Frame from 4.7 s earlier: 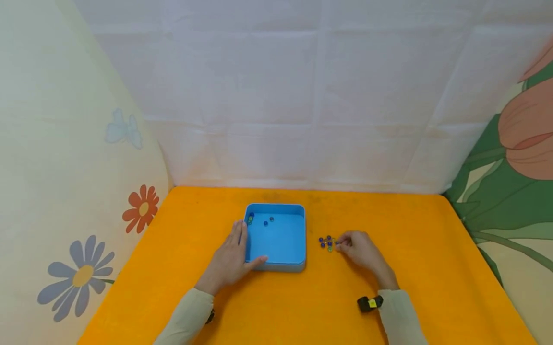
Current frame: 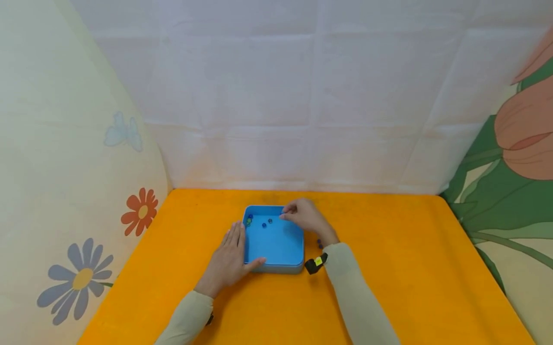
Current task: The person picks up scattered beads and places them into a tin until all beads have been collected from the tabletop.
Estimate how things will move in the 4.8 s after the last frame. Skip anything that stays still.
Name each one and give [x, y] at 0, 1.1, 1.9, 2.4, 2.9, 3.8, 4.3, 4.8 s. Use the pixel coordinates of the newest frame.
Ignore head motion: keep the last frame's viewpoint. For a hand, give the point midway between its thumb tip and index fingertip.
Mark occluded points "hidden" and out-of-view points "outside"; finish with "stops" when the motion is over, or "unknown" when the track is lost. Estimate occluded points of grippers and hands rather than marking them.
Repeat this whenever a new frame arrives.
dark blue glass bead: [282, 215] [271, 213] [265, 212] [262, 214] [261, 215] [261, 221] [256, 216] [256, 216]
right hand: [272, 215] [262, 213] [256, 214] [252, 215] [251, 216] [250, 214] [252, 212] [258, 208]

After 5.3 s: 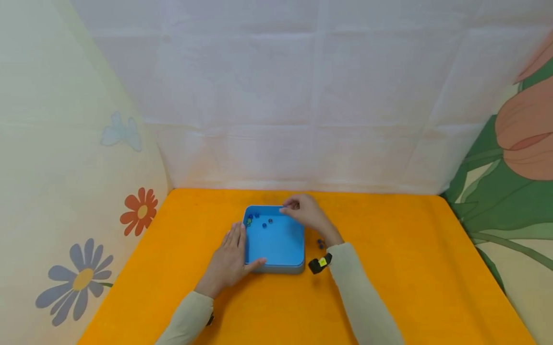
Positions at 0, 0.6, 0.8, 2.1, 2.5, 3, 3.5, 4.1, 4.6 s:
right hand: [272, 208] [296, 221] [303, 227] [318, 251] stops

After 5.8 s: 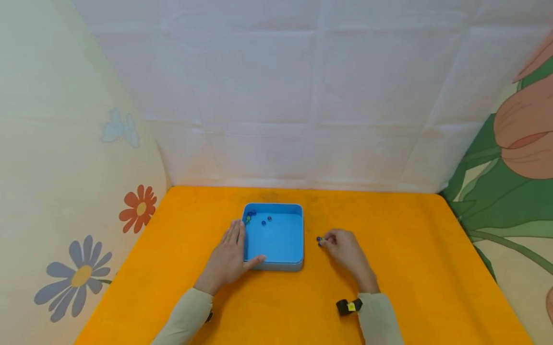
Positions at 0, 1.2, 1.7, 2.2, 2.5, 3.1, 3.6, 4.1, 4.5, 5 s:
green glass bead: [321, 241] [307, 227] [302, 224] [296, 219] [291, 217] [280, 212] [275, 210] [268, 211] [265, 212] [261, 213]
right hand: [313, 244] [297, 229] [291, 224] [286, 219] [280, 217] [270, 212] [265, 210] [260, 212] [256, 212] [251, 213]

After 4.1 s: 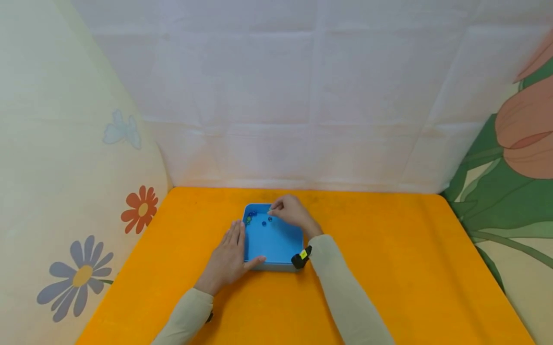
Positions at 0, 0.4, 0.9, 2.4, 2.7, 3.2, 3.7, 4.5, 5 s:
green glass bead: [269, 212] [265, 212] [261, 214] [248, 223] stops
right hand: [260, 212] [256, 213] [252, 214] [248, 215] [254, 211] [279, 211] [314, 231] [322, 242] [323, 244]

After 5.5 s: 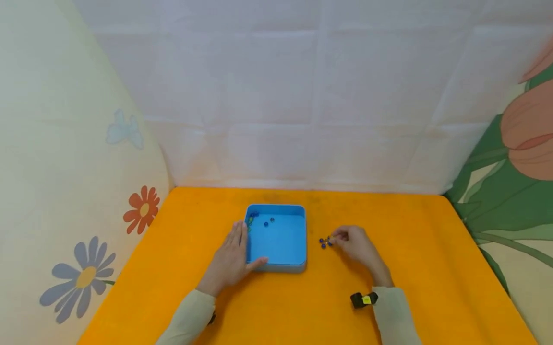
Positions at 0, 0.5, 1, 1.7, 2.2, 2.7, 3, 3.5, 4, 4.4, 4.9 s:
yellow-green glass bead: [331, 238] [322, 231] [311, 223] [298, 216] [285, 213] [270, 211] [264, 213] [260, 217] [255, 222] stops
right hand: [321, 239] [311, 232] [300, 224] [288, 217] [274, 213] [260, 212] [254, 213] [249, 212] [261, 210] [292, 216] [316, 238]

